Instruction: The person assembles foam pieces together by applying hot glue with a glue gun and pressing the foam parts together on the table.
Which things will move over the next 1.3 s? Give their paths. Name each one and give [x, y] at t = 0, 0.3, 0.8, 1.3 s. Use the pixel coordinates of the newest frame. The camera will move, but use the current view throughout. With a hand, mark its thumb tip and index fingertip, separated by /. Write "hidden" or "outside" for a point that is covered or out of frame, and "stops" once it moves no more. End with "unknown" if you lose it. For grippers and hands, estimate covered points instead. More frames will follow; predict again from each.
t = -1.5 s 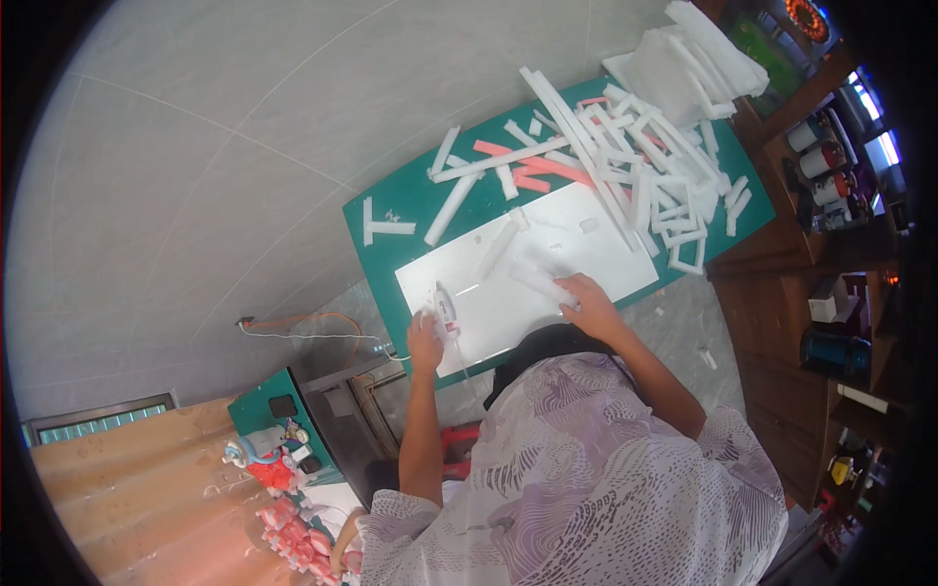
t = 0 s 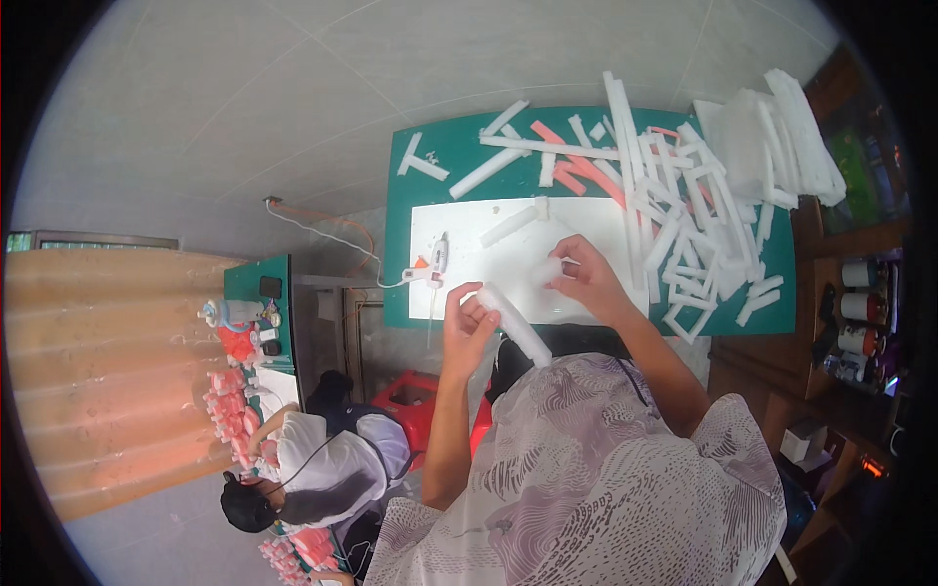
long white foam strip: [514, 325] [531, 323] [534, 315] [539, 313]
short white foam piece: [544, 272] [561, 286] [564, 296] [566, 297]
left hand: [497, 314]/[481, 284] [519, 317]/[509, 280] [527, 320]/[521, 287] [534, 319]/[528, 287]
right hand: [557, 283]/[552, 256] [573, 303]/[571, 270] [577, 313]/[569, 282] [578, 314]/[570, 283]

